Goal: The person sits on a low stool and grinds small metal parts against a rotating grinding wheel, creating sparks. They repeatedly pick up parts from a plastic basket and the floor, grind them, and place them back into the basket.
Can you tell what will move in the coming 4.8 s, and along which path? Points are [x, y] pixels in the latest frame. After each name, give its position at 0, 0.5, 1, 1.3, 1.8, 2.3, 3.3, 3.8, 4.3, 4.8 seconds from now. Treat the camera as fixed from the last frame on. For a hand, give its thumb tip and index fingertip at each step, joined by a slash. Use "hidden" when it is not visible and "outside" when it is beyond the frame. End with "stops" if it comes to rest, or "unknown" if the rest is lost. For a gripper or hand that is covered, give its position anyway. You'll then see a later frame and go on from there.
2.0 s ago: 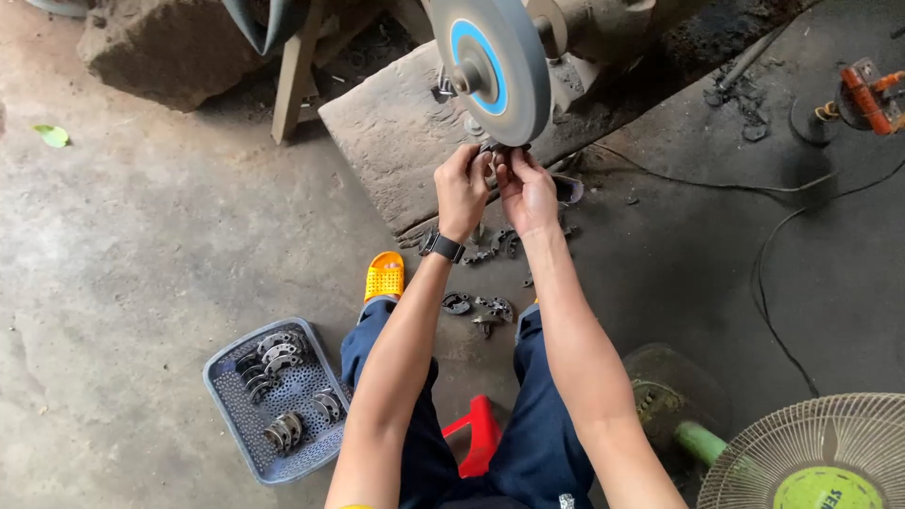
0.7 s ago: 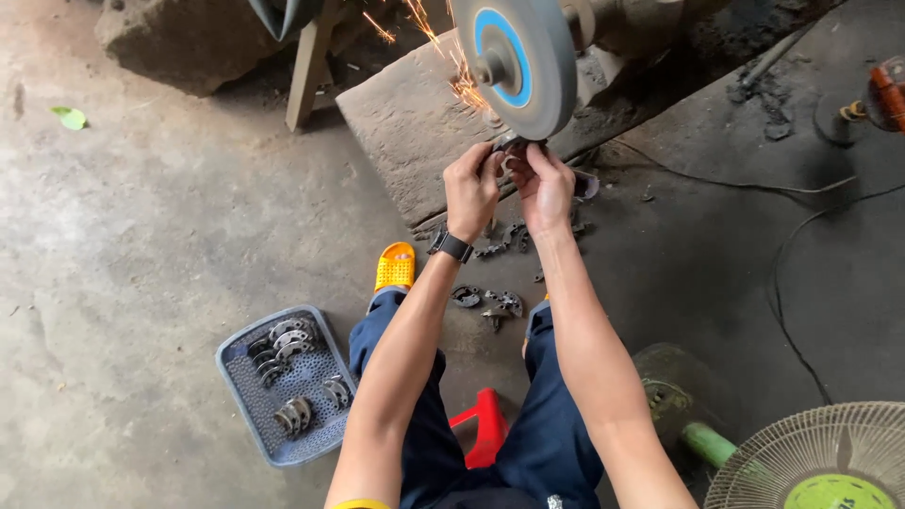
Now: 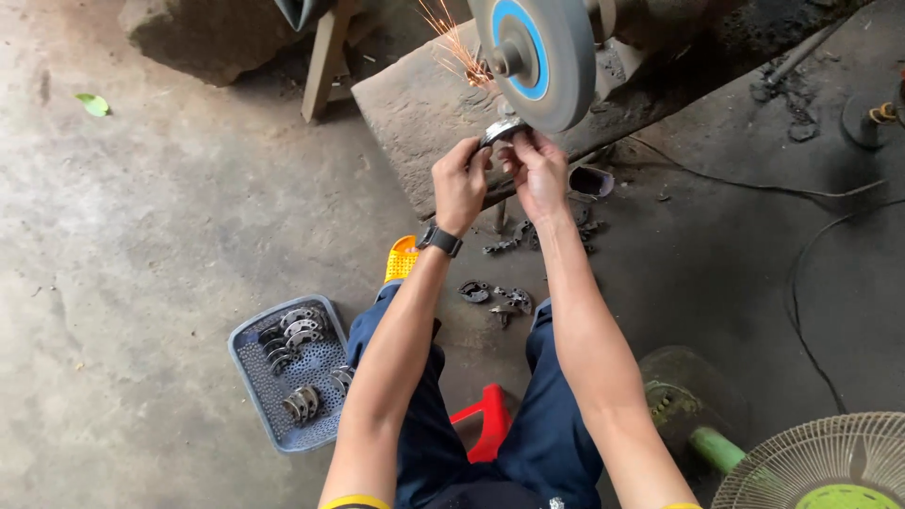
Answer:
curved metal brake shoe: [503, 129] [538, 137] [536, 137] [508, 141] [507, 134] [497, 129] [503, 127] [503, 131] [512, 132] [496, 139]
left hand: [485, 146]/[490, 148] [527, 141]/[528, 142] [527, 140]/[528, 145] [489, 161]/[488, 158] [494, 157]/[495, 166] [482, 153]/[485, 155] [488, 154]/[492, 157] [484, 157]/[487, 160] [496, 152]/[497, 156] [476, 161]/[477, 164]
right hand: [515, 131]/[512, 133] [557, 134]/[557, 133] [559, 134]/[556, 134] [518, 144]/[515, 140] [519, 134]/[515, 137] [510, 132]/[506, 132] [516, 130]/[510, 131] [516, 136]/[511, 133] [530, 135]/[524, 134] [507, 143]/[502, 140]

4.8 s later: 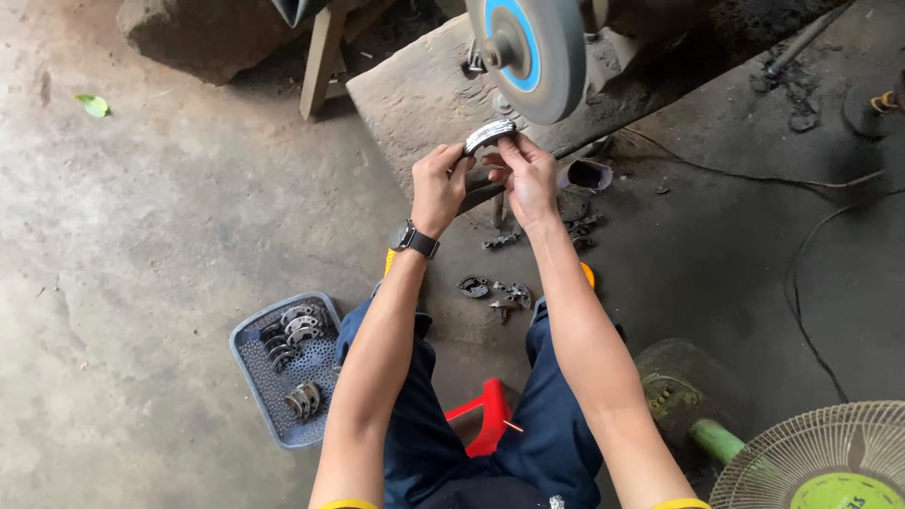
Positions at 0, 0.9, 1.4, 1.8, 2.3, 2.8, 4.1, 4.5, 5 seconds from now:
curved metal brake shoe: [489, 133] [497, 122] [501, 126] [501, 123] [500, 121] [504, 124] [500, 122] [520, 130] [514, 126]
left hand: [470, 155]/[471, 158] [485, 145]/[486, 151] [484, 151]/[487, 150] [484, 148]/[487, 151] [483, 146]/[486, 153] [491, 144]/[491, 151] [484, 136]/[485, 141] [501, 146]/[500, 138] [502, 140]/[505, 151]
right hand: [501, 137]/[496, 134] [515, 124]/[508, 126] [515, 130]/[510, 128] [517, 128]/[510, 127] [516, 126]/[509, 126] [523, 127]/[516, 128] [517, 128]/[512, 125] [533, 136]/[531, 132] [536, 129]/[533, 126]

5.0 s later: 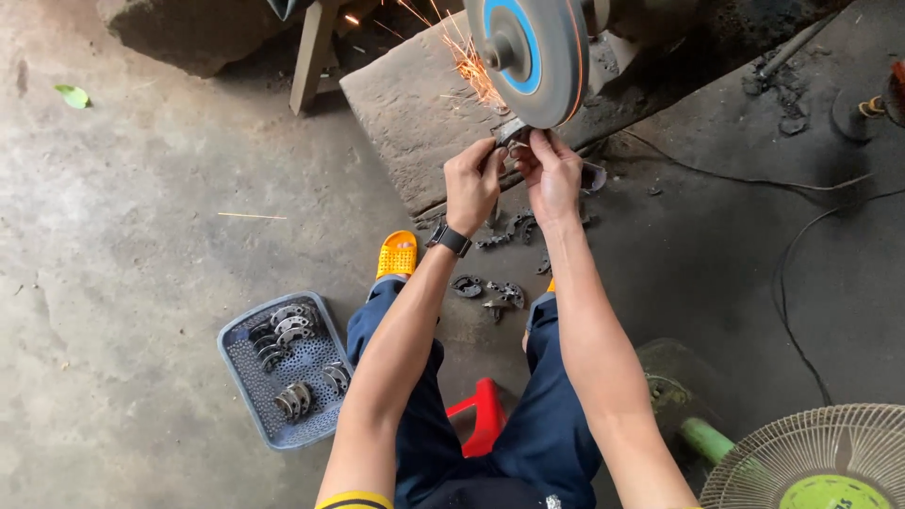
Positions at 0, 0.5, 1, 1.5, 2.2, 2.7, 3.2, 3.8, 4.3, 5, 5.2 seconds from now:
curved metal brake shoe: [512, 130] [514, 133] [535, 134] [525, 130] [523, 133] [540, 135] [536, 135] [522, 130] [503, 131] [520, 131] [516, 127]
left hand: [499, 145]/[503, 155] [503, 148]/[508, 150] [512, 148]/[516, 154] [511, 138]/[516, 147] [505, 148]/[509, 153] [525, 143]/[532, 146] [514, 144]/[521, 154] [512, 141]/[517, 152] [491, 150]/[495, 162] [510, 136]/[513, 138] [506, 136]/[510, 140]
right hand: [533, 133]/[530, 129] [536, 132]/[531, 132] [546, 136]/[545, 138] [550, 124]/[544, 125] [540, 134]/[536, 136] [560, 130]/[553, 135] [553, 133]/[550, 135] [546, 125]/[543, 127] [520, 129]/[518, 129] [542, 129]/[537, 124] [538, 130]/[533, 123]

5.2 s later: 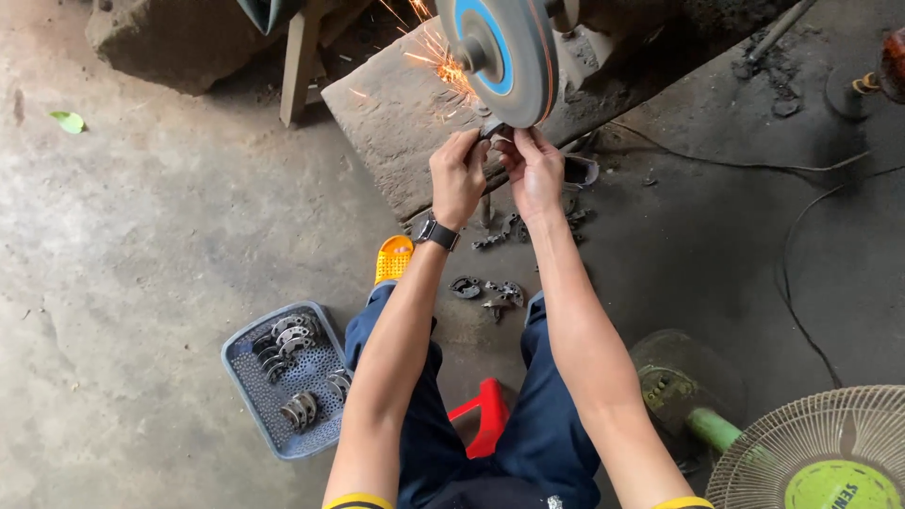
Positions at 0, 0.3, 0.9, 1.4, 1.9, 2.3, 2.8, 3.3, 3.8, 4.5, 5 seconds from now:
curved metal brake shoe: [493, 126] [487, 127] [486, 134] [483, 127] [477, 131] [473, 126] [471, 124] [463, 137] [532, 137] [493, 137] [506, 139]
left hand: [483, 136]/[487, 140] [478, 144]/[481, 144] [474, 154]/[476, 158] [473, 144]/[475, 154] [459, 155]/[464, 153] [460, 151]/[464, 154] [454, 148]/[459, 151] [438, 158]/[444, 161] [502, 141]/[506, 147] [480, 162]/[488, 164] [479, 151]/[485, 145]
right hand: [517, 127]/[512, 121] [508, 124]/[505, 124] [506, 128]/[501, 128] [504, 125]/[499, 126] [492, 133]/[488, 132] [491, 126]/[486, 127] [488, 125]/[481, 128] [476, 140]/[469, 138] [545, 144]/[533, 150] [511, 132]/[504, 139] [515, 140]/[510, 143]

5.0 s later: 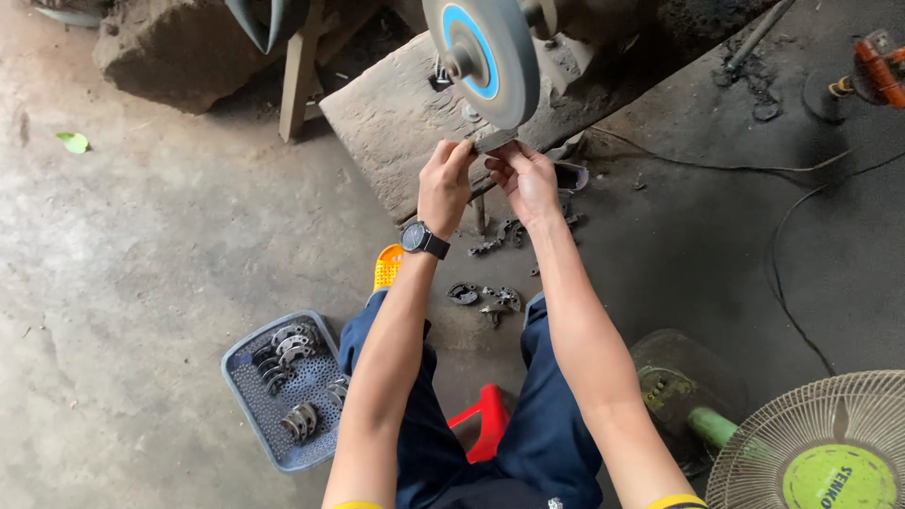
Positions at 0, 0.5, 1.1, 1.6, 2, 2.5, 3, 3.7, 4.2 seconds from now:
curved metal brake shoe: [493, 140] [489, 137] [487, 198] [267, 382] [274, 419] [281, 390] [273, 385] stops
left hand: [469, 152]/[475, 146] [474, 152]/[475, 142] [481, 227]/[478, 207] [307, 400]/[296, 396] [293, 416]/[296, 425] [299, 383]/[297, 390] [249, 345]/[257, 344] [534, 323]/[532, 306] [546, 312]/[539, 293]
right hand: [503, 142]/[498, 145] [504, 137]/[500, 135] [490, 186]/[483, 188] [525, 242]/[518, 237] [513, 264]/[511, 262] [505, 272]/[504, 268] [507, 275]/[505, 272] [552, 272]/[553, 275] [539, 260]/[538, 265]

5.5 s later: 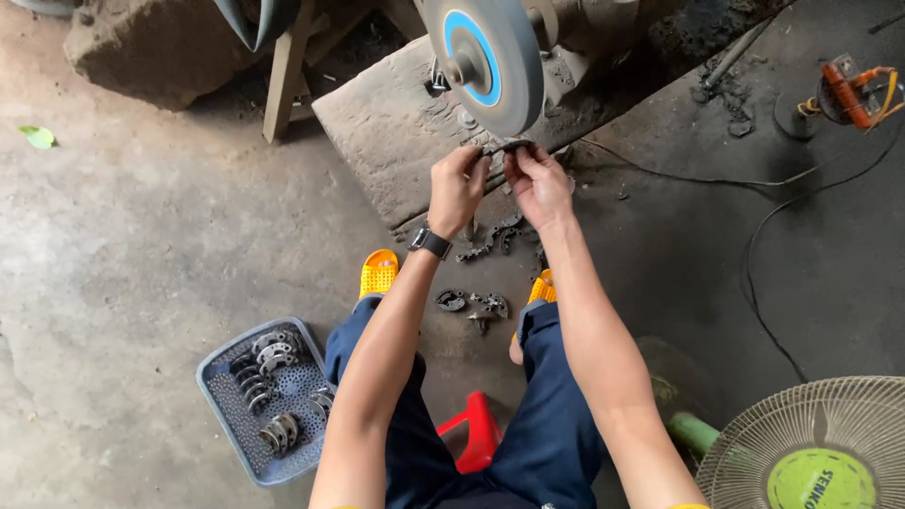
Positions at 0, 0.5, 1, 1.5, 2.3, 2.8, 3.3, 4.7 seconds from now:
curved metal brake shoe: [506, 146] [486, 136] [482, 134] [487, 137] [477, 139] [468, 138] [493, 140] [479, 142]
left hand: [486, 154]/[485, 154] [473, 133]/[476, 138] [471, 135]/[474, 136] [478, 136]/[483, 138] [463, 147]/[467, 154] [447, 155]/[454, 159] [482, 142]/[485, 150] [472, 160]/[476, 159]
right hand: [518, 149]/[521, 144] [503, 137]/[502, 133] [500, 137]/[498, 133] [508, 137]/[506, 135] [495, 137]/[493, 134] [481, 140]/[479, 138] [511, 131]/[510, 131] [499, 136]/[497, 137]

